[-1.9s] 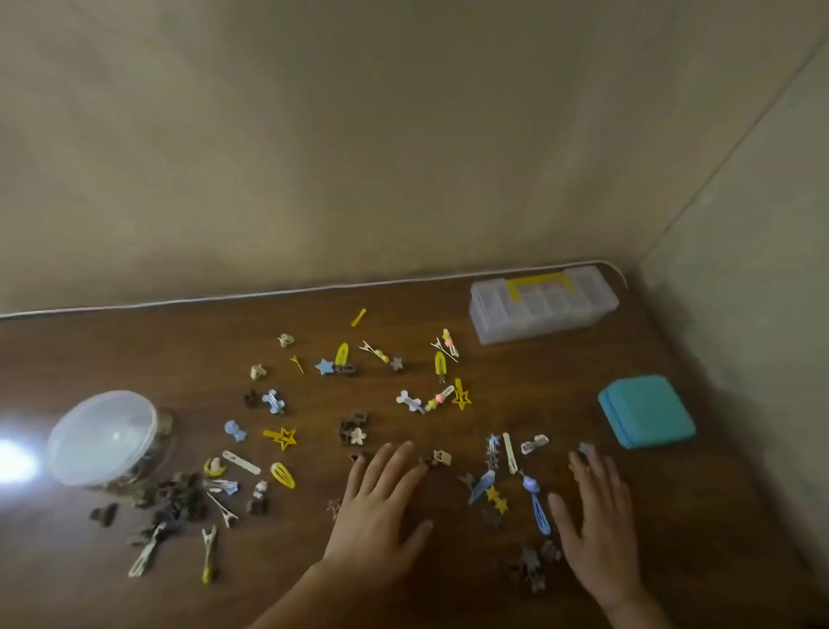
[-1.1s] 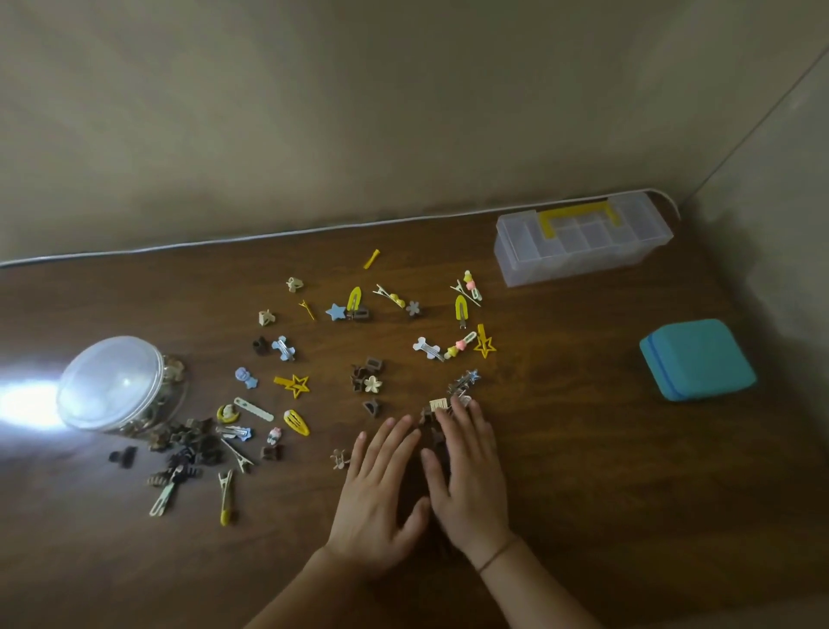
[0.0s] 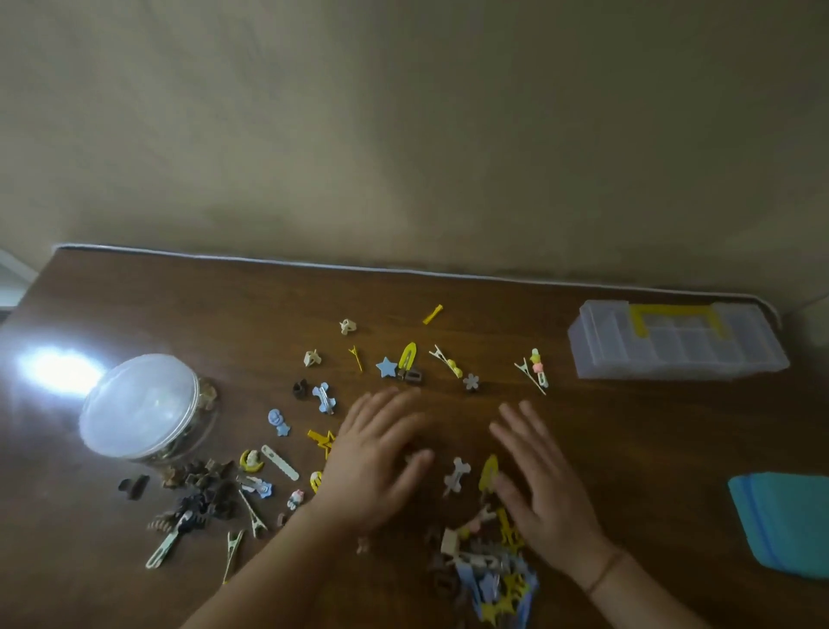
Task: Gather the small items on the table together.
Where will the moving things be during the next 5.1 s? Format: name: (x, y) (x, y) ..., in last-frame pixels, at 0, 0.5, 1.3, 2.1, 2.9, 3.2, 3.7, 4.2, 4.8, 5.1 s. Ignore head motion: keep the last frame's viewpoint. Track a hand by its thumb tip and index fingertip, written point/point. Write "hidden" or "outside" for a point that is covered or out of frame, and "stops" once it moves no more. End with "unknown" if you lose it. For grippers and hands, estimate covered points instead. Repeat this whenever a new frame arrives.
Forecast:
pile of assorted hair clips: (447, 512) (445, 502) (436, 525) (435, 551) (409, 537) (403, 538) (392, 566) (373, 587) (380, 589) (379, 600)
blue round-topped hair clip: (278, 421) (278, 421) (278, 421) (278, 421) (278, 421) (278, 421) hidden hidden hidden (302, 516)
yellow oval snap clip: (316, 481) (316, 481) (316, 481) (316, 481) (360, 570) hidden hidden hidden hidden hidden
large blue star hair clip: (386, 367) (386, 367) (386, 367) (386, 367) (389, 544) (360, 546) (370, 549) (354, 614) stops
light blue bone-shaped hair clip: (324, 397) (324, 397) (324, 397) hidden (357, 471) (352, 470) hidden hidden hidden hidden
left hand: (428, 445)/(430, 415) (464, 361)/(458, 324) (262, 481)/(264, 453) (260, 495)/(234, 440) (364, 597)/(355, 509) (324, 561)/(317, 485) (353, 500)/(364, 433) (328, 466)/(338, 410) (334, 471)/(350, 414) (344, 617)/(355, 524)
right hand: (495, 465)/(487, 419) (472, 387)/(469, 342) (390, 444)/(382, 391) (323, 505)/(306, 480) (374, 598)/(405, 522) (365, 576)/(390, 511) (359, 526)/(360, 461) (342, 499)/(343, 448) (339, 481)/(344, 421) (328, 615)/(343, 517)

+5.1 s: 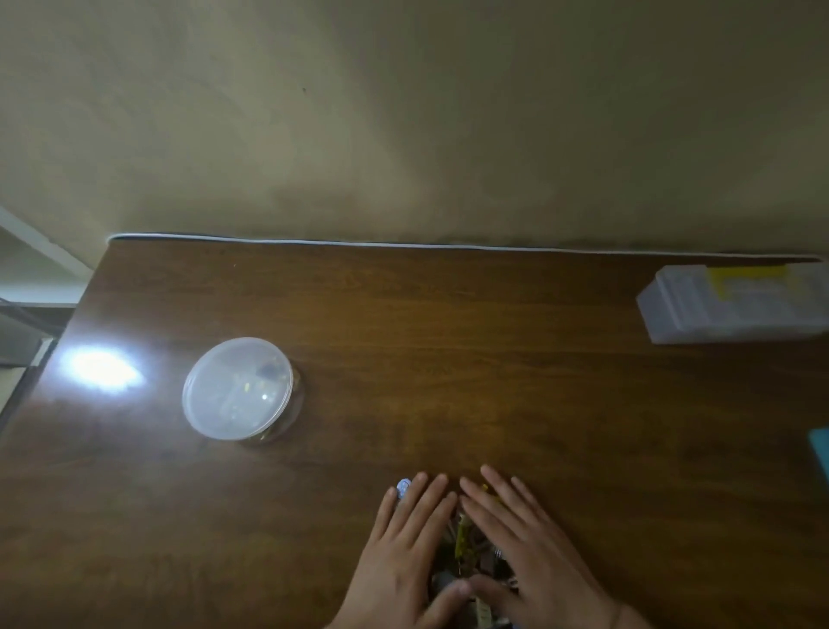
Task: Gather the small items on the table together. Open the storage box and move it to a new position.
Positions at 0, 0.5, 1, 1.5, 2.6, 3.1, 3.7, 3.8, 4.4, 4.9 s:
clear storage box with yellow handle: (738, 302) (738, 302) (739, 305) (524, 395) (379, 429) (376, 432) (365, 444) (365, 444) (363, 449) (369, 452)
blue round-topped hair clip: (404, 488) (408, 502) (411, 517) stops
left hand: (471, 577)/(461, 492) (476, 596)/(459, 528) (558, 467)/(520, 408) (468, 450)/(447, 412) (347, 497)/(341, 413) (344, 505)/(341, 403) (283, 405)/(293, 364) (258, 372)/(270, 339) (241, 448)/(228, 422) (262, 489)/(263, 466)
right hand: (459, 575)/(451, 486) (466, 590)/(460, 528) (724, 339)/(751, 284) (508, 475)/(520, 404) (421, 458)/(412, 477) (434, 444)/(422, 479) (423, 465)/(422, 499) (422, 465)/(422, 501) (423, 538)/(400, 531) (409, 511)/(379, 505)

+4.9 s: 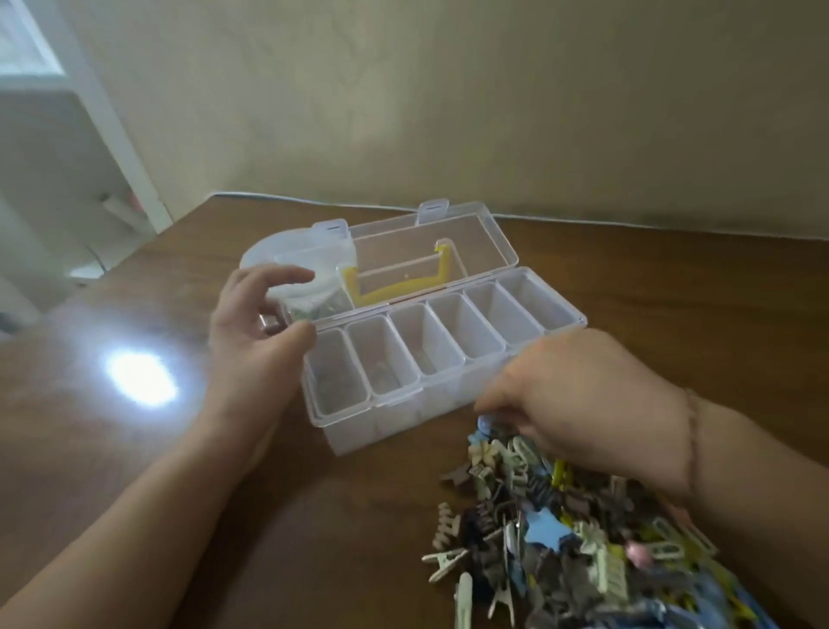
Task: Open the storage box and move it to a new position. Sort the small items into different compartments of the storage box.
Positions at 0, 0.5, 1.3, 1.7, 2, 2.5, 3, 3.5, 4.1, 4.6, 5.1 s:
clear storage box with yellow handle: (434, 346) (425, 350) (429, 333) (427, 363) (433, 361) (434, 354) (433, 356) (433, 360) (429, 352) (430, 360) (432, 362)
white hair clip with yellow tip: (464, 602) (464, 602) (464, 602) (465, 626) (409, 499) (342, 347) (333, 447) stops
long white alligator hair clip: (446, 562) (446, 562) (446, 562) (446, 562) (446, 562) (446, 562) (446, 562) (378, 547) (269, 405) (130, 477) (130, 477)
small cream alligator hair clip: (503, 600) (503, 600) (503, 600) (503, 600) (503, 600) (503, 600) (503, 600) (503, 600) (503, 600) (490, 578) (479, 557)
left hand: (307, 337)/(321, 279) (299, 341)/(326, 285) (311, 340)/(336, 285) (311, 337)/(344, 287) (310, 330)/(332, 246) (311, 337)/(334, 255) (311, 337)/(344, 263) stops
right hand: (486, 400)/(445, 396) (502, 417)/(480, 426) (296, 366)/(303, 355) outside (407, 595)/(374, 618) (310, 330)/(311, 332) (378, 418)/(367, 403) (396, 540)/(374, 512) (319, 346)/(310, 341) (443, 601)/(476, 582) (462, 589)/(455, 557)

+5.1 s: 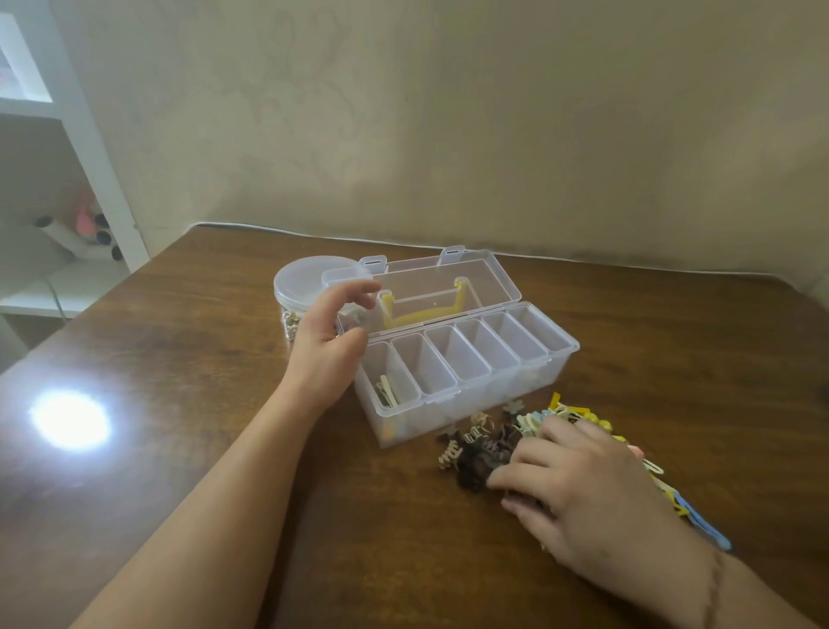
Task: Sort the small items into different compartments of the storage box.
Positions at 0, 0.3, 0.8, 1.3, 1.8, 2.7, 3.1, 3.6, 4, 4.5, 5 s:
clear storage box with yellow handle: (456, 359) (465, 362) (483, 362) (472, 364) (505, 367) (492, 369) (508, 356) (501, 370) (502, 371) (493, 369) (502, 369)
small cream alligator hair clip: (510, 498) (508, 490) (502, 418) (453, 404) (412, 392) (412, 392) (412, 392) (412, 392) (412, 392) hidden hidden
metal hair clip with small blue star: hidden hidden (524, 482) (524, 482) (524, 482) (520, 410) (416, 395) hidden hidden hidden hidden
yellow oval snap clip: hidden hidden (546, 491) (546, 491) (546, 491) (546, 491) (546, 491) (540, 484) (507, 443) (415, 388) (415, 388)
left hand: (358, 342)/(383, 285) (365, 346)/(394, 294) (394, 346)/(415, 304) (442, 408)/(432, 309) (452, 411)/(454, 309) (450, 418)/(443, 298) (445, 422)/(400, 264) (449, 418)/(408, 267) (449, 418)/(411, 267) (448, 419)/(414, 269) (449, 417)/(420, 273)
right hand: (504, 519)/(496, 498) (507, 515)/(493, 499) (502, 413)/(499, 407) (477, 345)/(461, 337) (579, 540)/(563, 507) (525, 381)/(518, 343) (418, 360)/(395, 354) (550, 537)/(556, 512) (511, 470)/(520, 451) (511, 357)/(505, 353) (548, 469)/(530, 443)

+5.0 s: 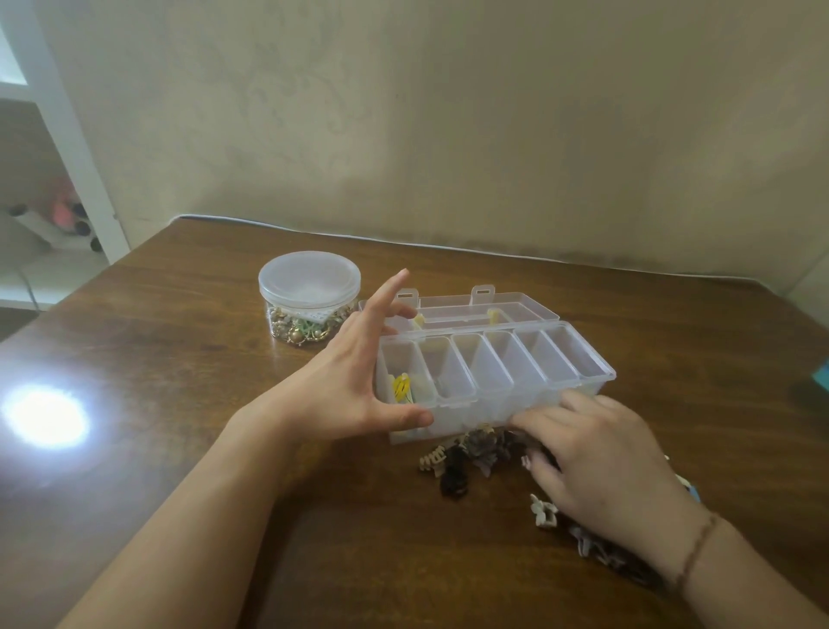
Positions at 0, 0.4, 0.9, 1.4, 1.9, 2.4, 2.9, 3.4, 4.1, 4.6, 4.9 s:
flat white hair clip: hidden (506, 444) (500, 445) (485, 456) (409, 366) (396, 388) (396, 388) (396, 388) (396, 388) hidden hidden
large blue star hair clip: (539, 463) (539, 463) (539, 463) (539, 463) (539, 463) (557, 464) hidden hidden (524, 453) (402, 399) hidden
left hand: (435, 415)/(407, 269) (436, 415)/(409, 270) (434, 415)/(410, 272) (434, 417)/(411, 271) (433, 414)/(410, 272) (434, 413)/(415, 275) (436, 415)/(417, 278) (433, 415)/(418, 283) stops
right hand: (533, 468)/(515, 441) (507, 429)/(497, 415) (511, 430)/(481, 421) (478, 446)/(456, 418) (412, 347)/(409, 341) (543, 468)/(523, 451) (533, 474)/(500, 451) (537, 492)/(522, 459) (519, 465)/(503, 444) (457, 351)/(440, 336) (528, 488)/(494, 463)

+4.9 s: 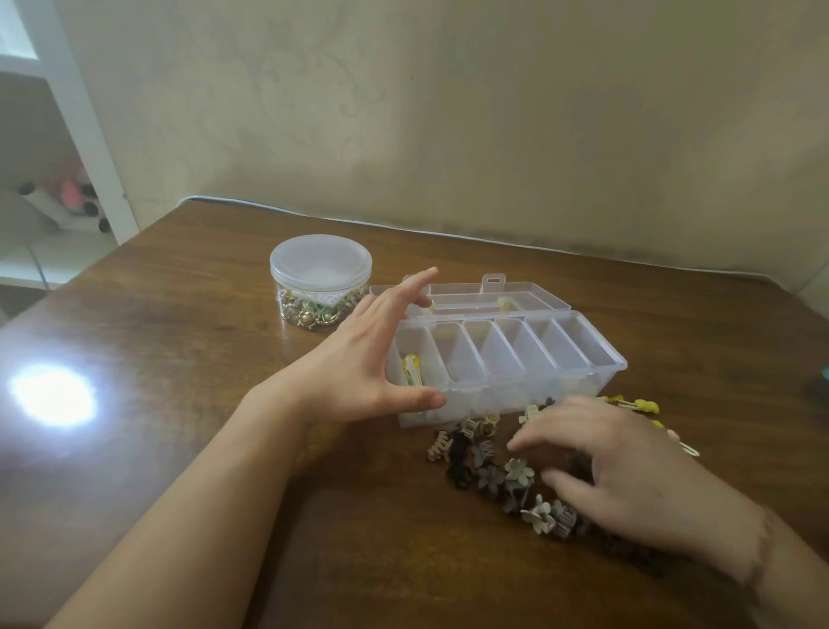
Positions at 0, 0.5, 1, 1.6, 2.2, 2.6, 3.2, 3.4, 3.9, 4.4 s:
clear storage box with yellow handle: (499, 354) (500, 354) (499, 353) (499, 352) (499, 355) (500, 356) (505, 350) (497, 355) (516, 358) (512, 357)
small white and pink hair clip: hidden hidden (521, 478) (438, 345) (412, 370) (412, 370) hidden hidden hidden hidden
yellow moon hair clip: (561, 434) (561, 434) (561, 434) (561, 434) (559, 433) (533, 448) (409, 367) (417, 369) stops
light blue bone-shaped hair clip: hidden hidden hidden hidden hidden hidden hidden (570, 417) (579, 417) (556, 405)
left hand: (445, 397)/(436, 269) (446, 396)/(436, 270) (447, 397)/(436, 270) (446, 397)/(435, 270) (448, 396)/(437, 270) (447, 396)/(437, 272) (445, 397)/(435, 272) (443, 396)/(436, 272) (456, 390)/(452, 286) (452, 392)/(447, 282)
right hand: (537, 473)/(504, 448) (485, 470)/(466, 427) (512, 478)/(485, 442) (438, 341)/(427, 335) (555, 449)/(555, 436) (526, 454)/(528, 447) (406, 359)/(408, 354) (507, 312)/(495, 313) (564, 430)/(569, 417) (566, 400)/(547, 392)

